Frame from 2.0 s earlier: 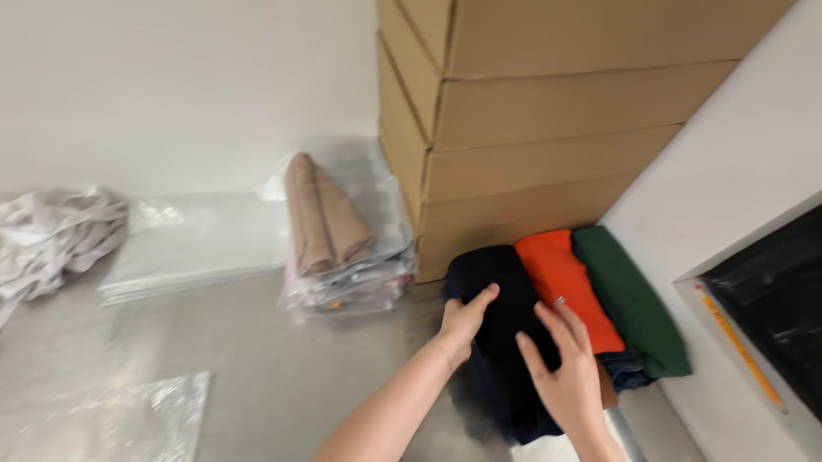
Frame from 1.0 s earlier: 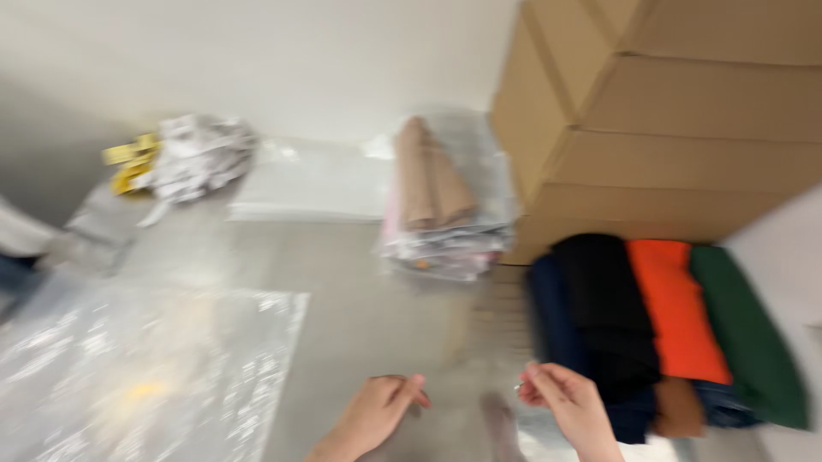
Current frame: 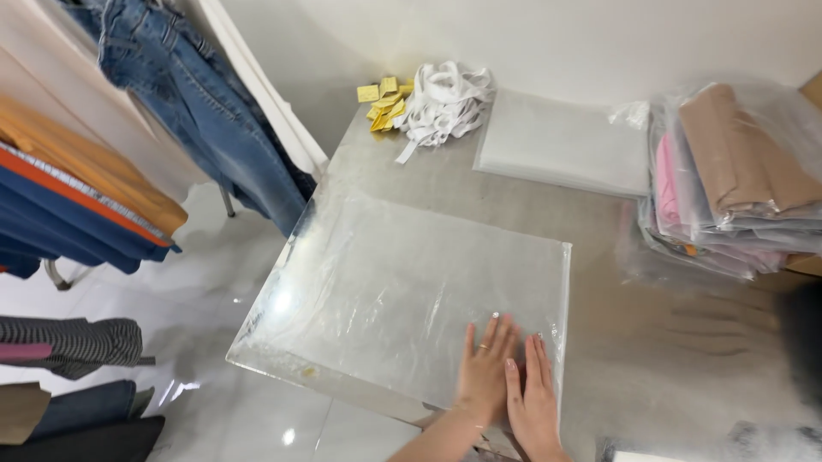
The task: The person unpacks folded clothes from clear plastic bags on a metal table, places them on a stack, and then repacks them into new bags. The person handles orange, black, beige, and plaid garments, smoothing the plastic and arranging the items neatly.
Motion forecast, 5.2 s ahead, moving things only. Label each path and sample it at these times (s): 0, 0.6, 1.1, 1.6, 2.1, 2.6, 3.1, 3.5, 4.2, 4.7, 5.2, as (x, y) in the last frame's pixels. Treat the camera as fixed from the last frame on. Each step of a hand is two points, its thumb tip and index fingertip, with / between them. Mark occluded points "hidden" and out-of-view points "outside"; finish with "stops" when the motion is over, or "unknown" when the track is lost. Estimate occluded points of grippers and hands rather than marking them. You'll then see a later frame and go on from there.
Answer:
clear plastic zip bag: (417, 308) (423, 307) (411, 296) (431, 272) (422, 297) (430, 305) (425, 315) (415, 314) (472, 326) (487, 319) (491, 323)
left hand: (517, 365)/(512, 325) (330, 313)/(311, 290) (501, 256)/(502, 231) (365, 211)/(352, 194) (305, 277)/(294, 261) (374, 333)/(365, 308) (438, 360)/(442, 331) (308, 332)/(277, 320) (450, 307)/(443, 292) (525, 383)/(523, 364) (456, 348)/(457, 323)
right hand: (506, 366)/(522, 335) (500, 365)/(519, 330) (522, 274)/(526, 248) (526, 275)/(531, 248) (552, 293)/(560, 267) (561, 428)/(564, 392) (532, 387)/(564, 387) (539, 373)/(568, 391) (552, 356)/(563, 366) (527, 316)/(524, 331) (544, 339)/(550, 353)

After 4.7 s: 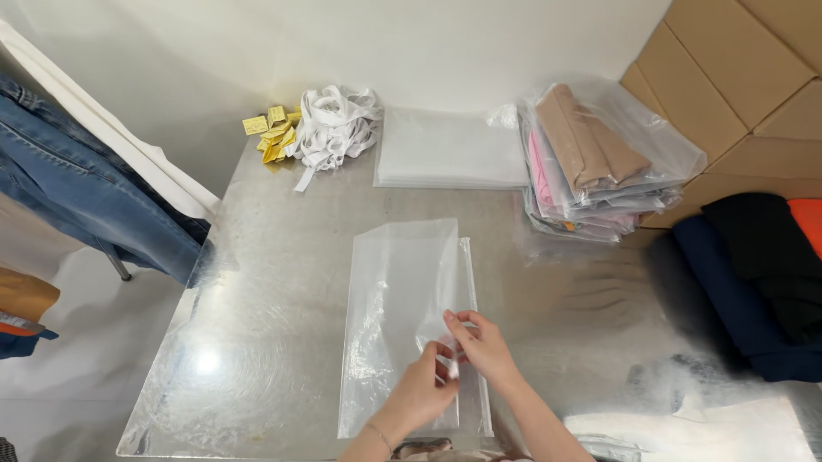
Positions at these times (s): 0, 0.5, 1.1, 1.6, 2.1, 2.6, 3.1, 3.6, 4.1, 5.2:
clear plastic zip bag: (408, 327) (416, 333) (421, 319) (412, 335) (429, 336) (458, 360) (486, 329) (441, 142) (447, 156) (455, 150)
left hand: (455, 380)/(451, 362) (390, 363)/(387, 338) (386, 373)/(379, 346) (363, 421)/(348, 392) (383, 396)/(374, 413) (423, 378)/(435, 387) (426, 298)/(409, 302) (379, 133)/(382, 138) (398, 137)/(388, 141) (455, 277)/(459, 276)
right hand: (446, 315)/(448, 329) (471, 332)/(478, 344) (347, 333)/(338, 308) (338, 257)/(339, 232) (429, 442)/(417, 458) (528, 436)/(522, 432) (573, 352)/(565, 332) (522, 135)/(530, 121) (489, 156)/(497, 142) (609, 179)/(615, 159)

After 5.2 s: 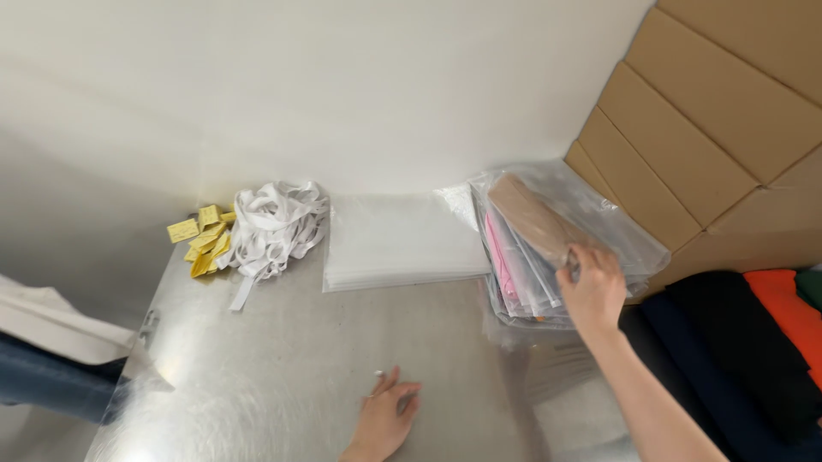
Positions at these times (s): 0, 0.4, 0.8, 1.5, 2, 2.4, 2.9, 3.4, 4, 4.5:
clear plastic zip bag: (575, 225) (523, 392) (477, 458) outside outside outside outside outside outside outside
beige folded garment: (546, 228) (471, 419) outside outside outside outside stops
left hand: (415, 398)/(421, 391) (465, 397)/(469, 400) outside outside outside outside outside outside outside outside
right hand: (568, 271)/(570, 250) outside/(506, 457) outside (524, 443)/(522, 440) outside outside outside outside outside outside

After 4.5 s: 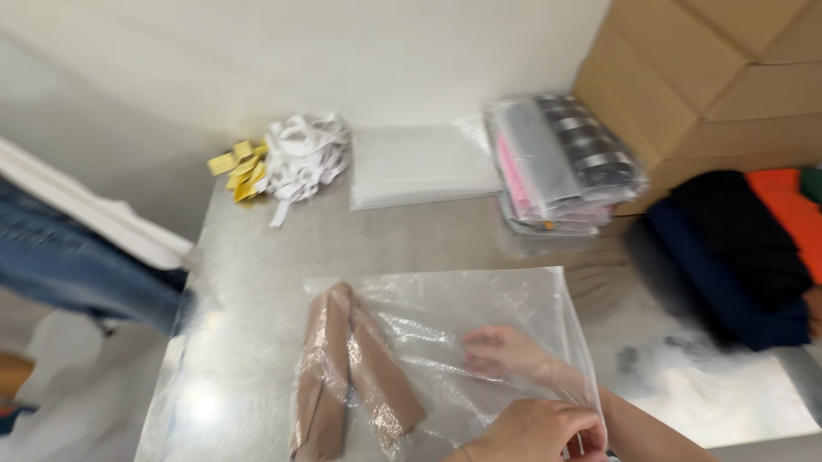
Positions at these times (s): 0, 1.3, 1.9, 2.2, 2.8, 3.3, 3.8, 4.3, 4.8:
clear plastic zip bag: (443, 366) (450, 350) (438, 352) (432, 359) (362, 337) stops
beige folded garment: (349, 370) (354, 363) (356, 377) (394, 346) (618, 359) (659, 376) (783, 290) outside outside
left hand: (586, 457)/(586, 456) (323, 362)/(327, 385) (349, 361)/(344, 386) (259, 382)/(267, 378) (380, 332)/(374, 314) (648, 342)/(646, 338) (760, 249)/(757, 250) outside outside
right hand: (468, 350)/(463, 345) (369, 346)/(356, 377) (311, 364)/(317, 383) (384, 328)/(391, 342) (633, 345)/(612, 350) (683, 371)/(632, 369) (760, 356)/(776, 289) outside outside

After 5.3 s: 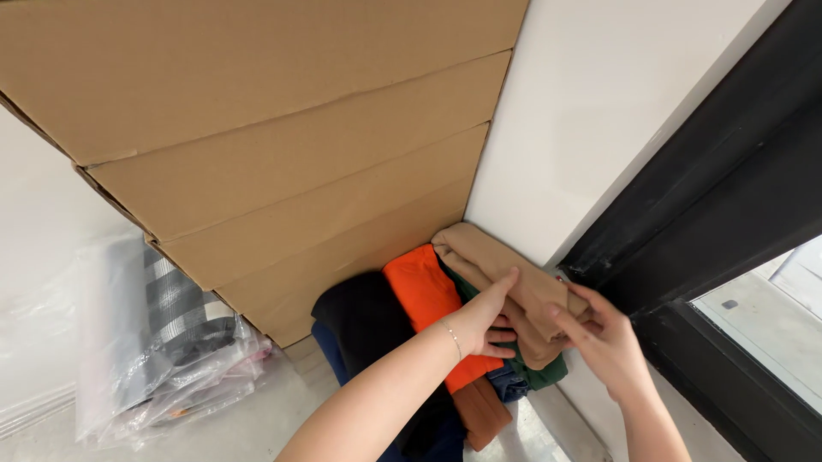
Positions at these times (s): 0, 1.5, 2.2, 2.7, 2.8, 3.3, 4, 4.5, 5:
beige folded garment: (514, 285) (511, 281) (484, 284) hidden hidden hidden hidden hidden hidden
left hand: (516, 267)/(520, 302) (509, 253)/(484, 240) (363, 383)/(374, 359) outside outside outside outside outside outside
right hand: (549, 309)/(561, 286) (532, 296)/(541, 275) (502, 326)/(496, 323) outside outside outside outside outside outside

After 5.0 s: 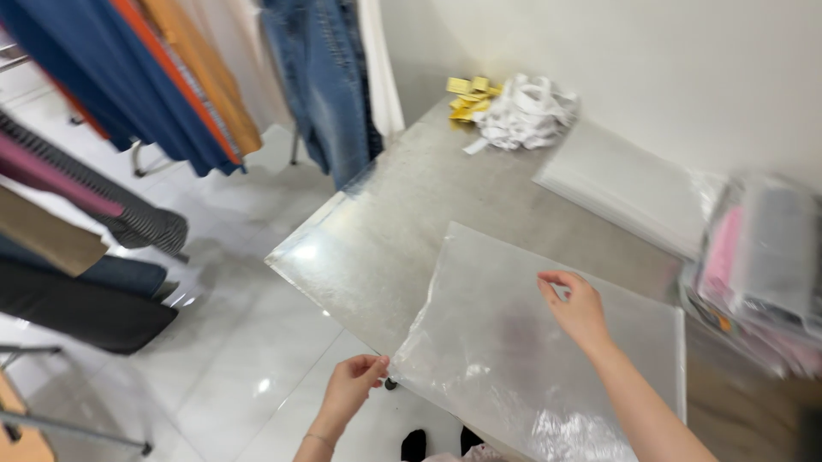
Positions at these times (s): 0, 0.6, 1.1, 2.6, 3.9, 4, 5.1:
clear plastic zip bag: (539, 359) (500, 316) (520, 348) (504, 358) (544, 354) (561, 360) (561, 394)
left hand: (386, 359)/(388, 370) (371, 370)/(374, 387) (487, 357)/(476, 319) (501, 351)/(500, 297) (549, 356)/(539, 353) (633, 414)/(619, 403) (548, 395)/(557, 359)
right hand: (541, 285)/(538, 280) (438, 217)/(450, 222) (496, 328)/(500, 301) (568, 369)/(584, 348) outside/(641, 452) (651, 447)/(645, 449) (668, 432)/(664, 442)

